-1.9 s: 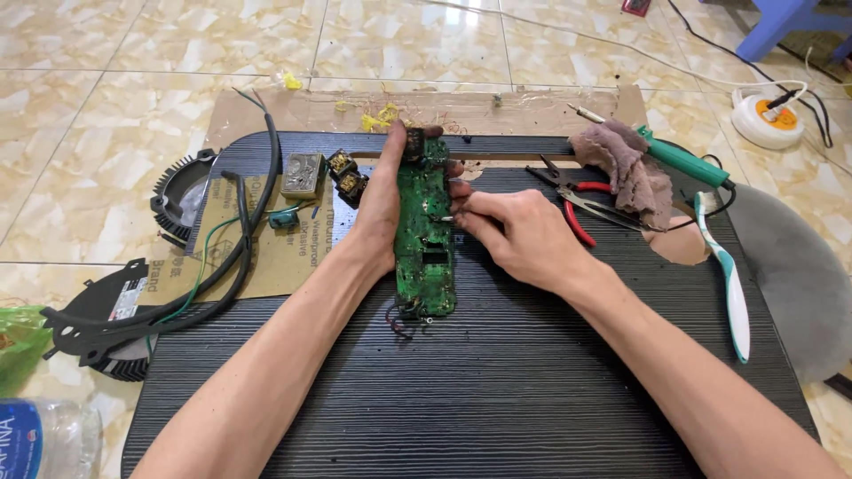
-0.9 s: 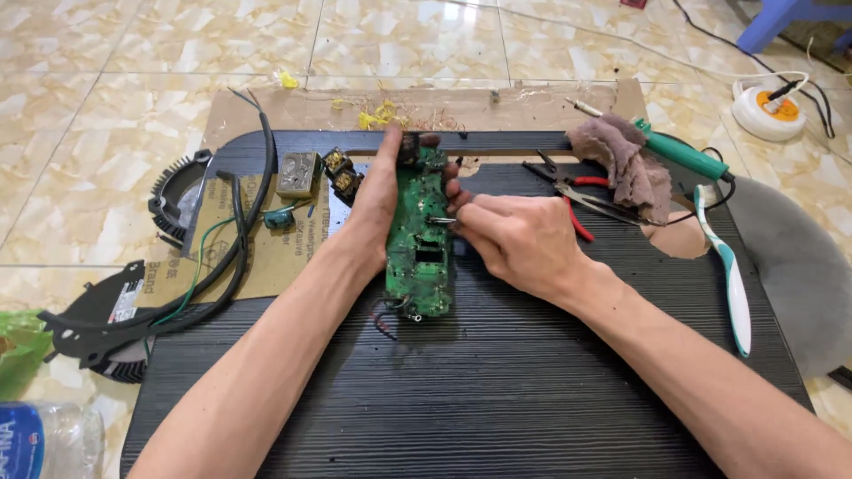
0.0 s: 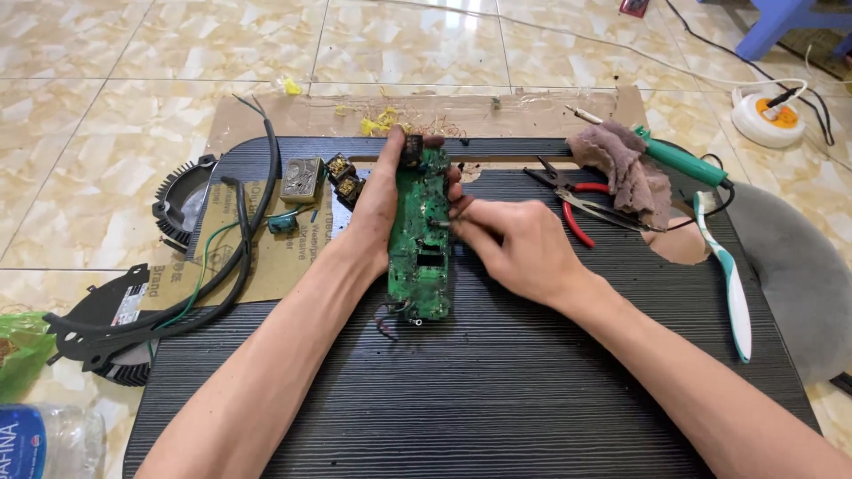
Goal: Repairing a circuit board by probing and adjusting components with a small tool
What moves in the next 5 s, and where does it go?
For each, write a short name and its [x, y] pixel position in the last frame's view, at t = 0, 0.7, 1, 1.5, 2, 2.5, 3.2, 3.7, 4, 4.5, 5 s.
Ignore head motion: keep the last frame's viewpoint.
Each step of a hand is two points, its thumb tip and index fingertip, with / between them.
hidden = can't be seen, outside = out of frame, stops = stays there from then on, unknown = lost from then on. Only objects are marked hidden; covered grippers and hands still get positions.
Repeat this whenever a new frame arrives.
metal tweezers: [449, 224] [447, 224] [448, 227] [453, 224] [462, 238] [498, 162] [479, 179] [481, 182] [507, 186] [501, 169] [490, 165]
left hand: [392, 124]/[439, 139] [393, 125]/[439, 139] [389, 129]/[435, 144] [392, 129]/[439, 142] [382, 130]/[430, 139] [356, 128]/[406, 125] [358, 131]/[410, 132] [369, 127]/[425, 130] [356, 132]/[411, 132] stops
right hand: [456, 226]/[463, 233] [457, 228]/[463, 239] [456, 226]/[464, 240] [459, 221]/[466, 226] [461, 232]/[463, 236] [489, 162]/[497, 163] [489, 179]/[491, 185] [486, 184]/[476, 172] [502, 187]/[509, 176] [503, 174]/[502, 165] [511, 163]/[496, 161]

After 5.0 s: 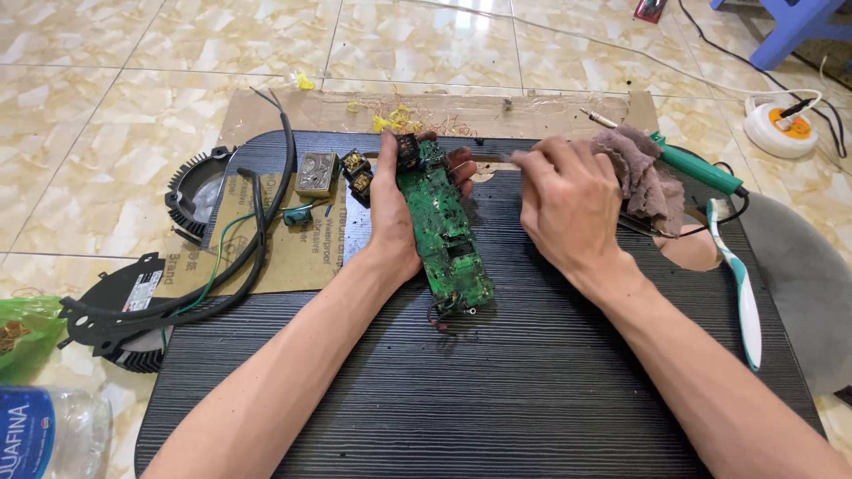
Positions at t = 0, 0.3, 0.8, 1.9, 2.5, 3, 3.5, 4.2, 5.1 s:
green circuit board: [441, 225] [442, 225] [444, 234] [455, 233] stops
metal tweezers: [509, 165] [524, 166] [513, 195] [506, 191] [517, 195] [516, 195] [511, 194] [520, 192] [521, 193]
left hand: [379, 131]/[430, 136] [385, 129]/[450, 145] [406, 134]/[472, 157] [441, 114]/[462, 156] [425, 120]/[456, 148] [434, 135]/[461, 172] [422, 129]/[466, 160] [423, 133]/[472, 162] [404, 134]/[458, 150]
right hand: [529, 164]/[515, 162] [523, 173]/[511, 160] [503, 196]/[497, 183] [499, 200]/[496, 188] [500, 189]/[498, 183] [502, 187]/[499, 184] [497, 191]/[494, 186] [503, 186]/[503, 182] [498, 186]/[498, 181]

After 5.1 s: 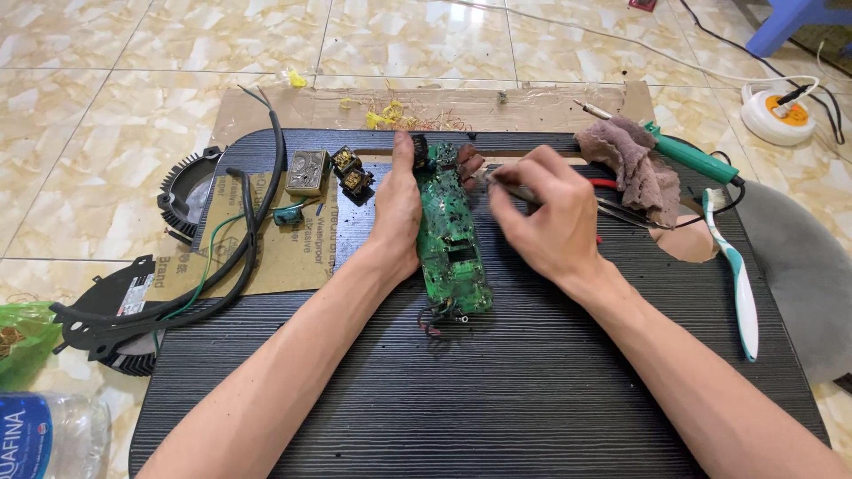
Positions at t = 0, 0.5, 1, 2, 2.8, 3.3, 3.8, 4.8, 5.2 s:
green circuit board: [450, 229] [446, 231] [449, 227] [453, 226] [458, 223] [460, 219] [416, 215] [430, 234] [431, 238]
metal tweezers: [514, 190] [504, 192] [518, 187] [474, 191] [476, 184] [479, 179] [493, 190] [493, 175] [483, 180]
left hand: [395, 132]/[450, 147] [399, 131]/[455, 153] [396, 133]/[453, 152] [416, 136]/[412, 124] [416, 135]/[414, 125] [412, 137]/[417, 128] [355, 137]/[399, 131] [406, 140]/[449, 156] [434, 128]/[443, 158]
right hand: [491, 183]/[491, 178] [486, 186]/[487, 184] [498, 182]/[500, 178] [487, 195]/[474, 192] [491, 185]/[476, 182] [491, 187]/[480, 177] [481, 142]/[482, 131] [490, 175]/[478, 163] [481, 183]/[472, 169]

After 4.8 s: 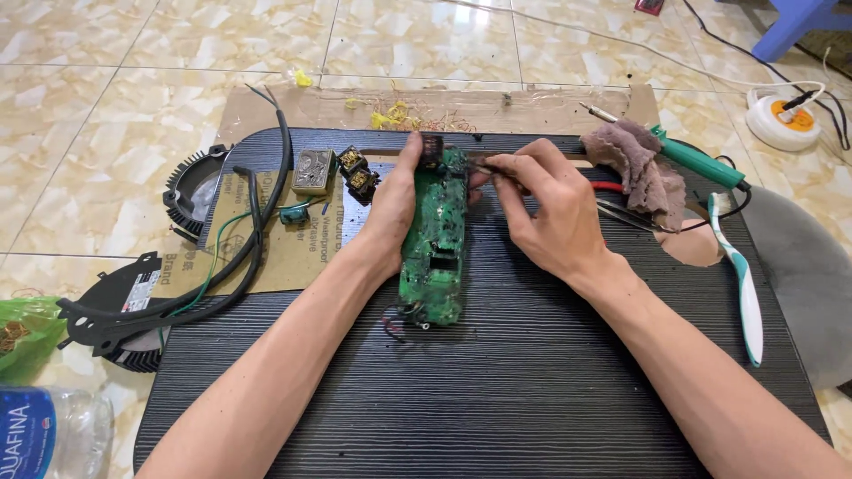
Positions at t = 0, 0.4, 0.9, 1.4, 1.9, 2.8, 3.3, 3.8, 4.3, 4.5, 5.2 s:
metal tweezers: [501, 174] [491, 180] [482, 190] [482, 187] [485, 186] [486, 194] [487, 191] [484, 189] [483, 193] [484, 196] [486, 188]
left hand: [414, 139]/[457, 155] [442, 127]/[451, 157] [433, 140]/[464, 173] [463, 130]/[447, 160] [454, 136]/[444, 159] [446, 144]/[469, 184] [456, 145]/[476, 158] [462, 143]/[457, 156] [462, 140]/[456, 153] [457, 147]/[458, 162] [467, 144]/[461, 163]
right hand: [498, 174]/[486, 162] [489, 183]/[480, 168] [489, 190]/[480, 182] [496, 190]/[486, 181] [490, 190]/[485, 177] [491, 198]/[486, 188] [496, 190]/[491, 186] [496, 190]/[487, 184] [495, 194]/[488, 190] [496, 197]/[489, 192] [498, 190]/[492, 184]

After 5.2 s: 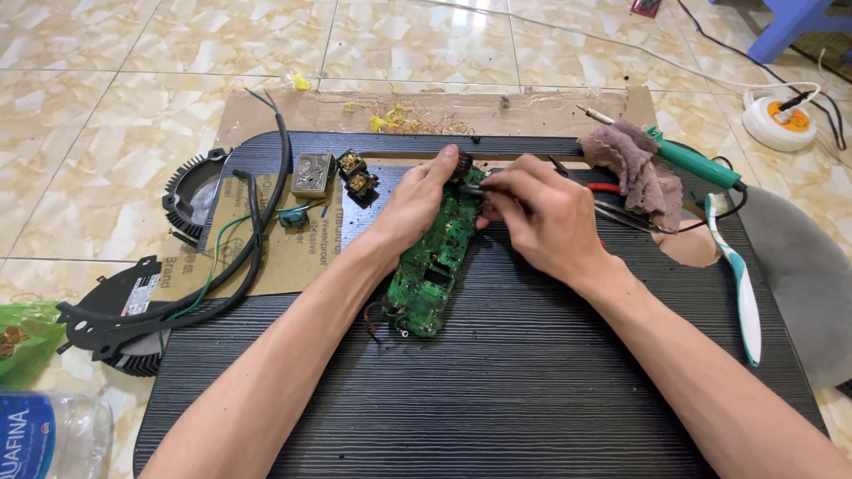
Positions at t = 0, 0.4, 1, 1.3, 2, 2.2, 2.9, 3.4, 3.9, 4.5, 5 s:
left hand: [460, 147]/[455, 166] [439, 142]/[458, 190] [458, 143]/[457, 160] [454, 144]/[454, 162] [451, 150]/[476, 176] [466, 148]/[465, 160] [459, 147]/[461, 162] [439, 147]/[468, 184] [438, 145]/[469, 182] [442, 147]/[466, 181] [442, 147]/[473, 183]

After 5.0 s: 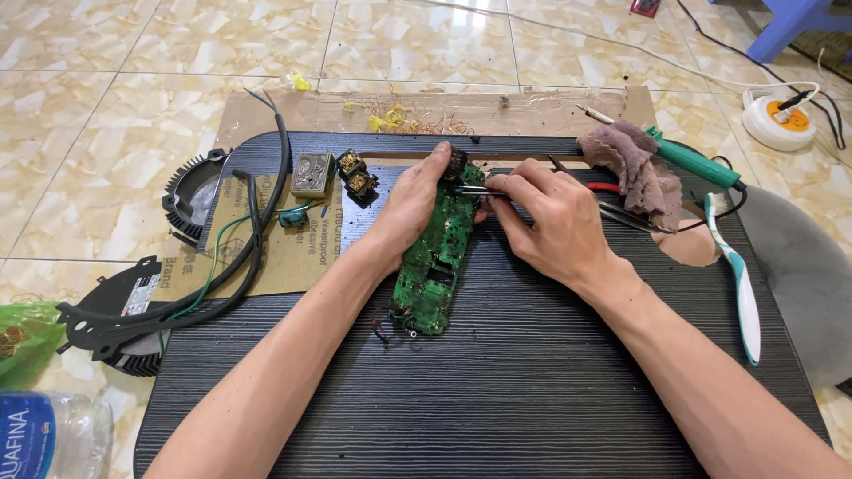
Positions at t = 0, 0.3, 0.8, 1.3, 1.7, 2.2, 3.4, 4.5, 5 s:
left hand: [445, 146]/[476, 182] [446, 147]/[472, 178] [447, 148]/[471, 178] [462, 141]/[457, 155] [457, 146]/[454, 161] [465, 142]/[461, 166] [451, 143]/[450, 164] [443, 149]/[466, 188] [445, 148]/[471, 193]
right hand: [494, 197]/[489, 185] [494, 197]/[489, 186] [495, 195]/[489, 191] [494, 193]/[494, 189] [495, 196]/[494, 193] [495, 192]/[495, 187] [490, 205]/[485, 209] [498, 197]/[498, 191] [493, 198]/[491, 191]

